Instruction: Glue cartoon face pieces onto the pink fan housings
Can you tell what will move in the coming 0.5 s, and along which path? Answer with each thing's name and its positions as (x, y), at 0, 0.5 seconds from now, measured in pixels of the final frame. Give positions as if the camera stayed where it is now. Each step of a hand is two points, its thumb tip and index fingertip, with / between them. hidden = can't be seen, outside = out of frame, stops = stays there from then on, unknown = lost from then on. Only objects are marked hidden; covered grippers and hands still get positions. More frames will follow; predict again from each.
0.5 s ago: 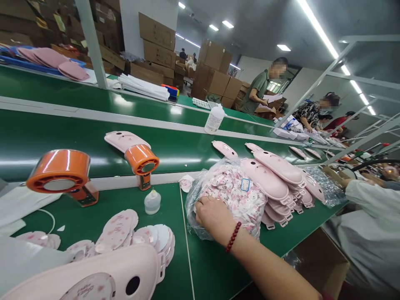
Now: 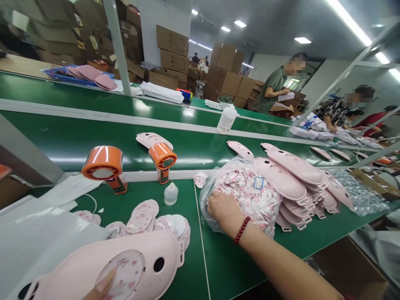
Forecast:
right hand: (207, 209)/(209, 203) (214, 200)/(210, 201)

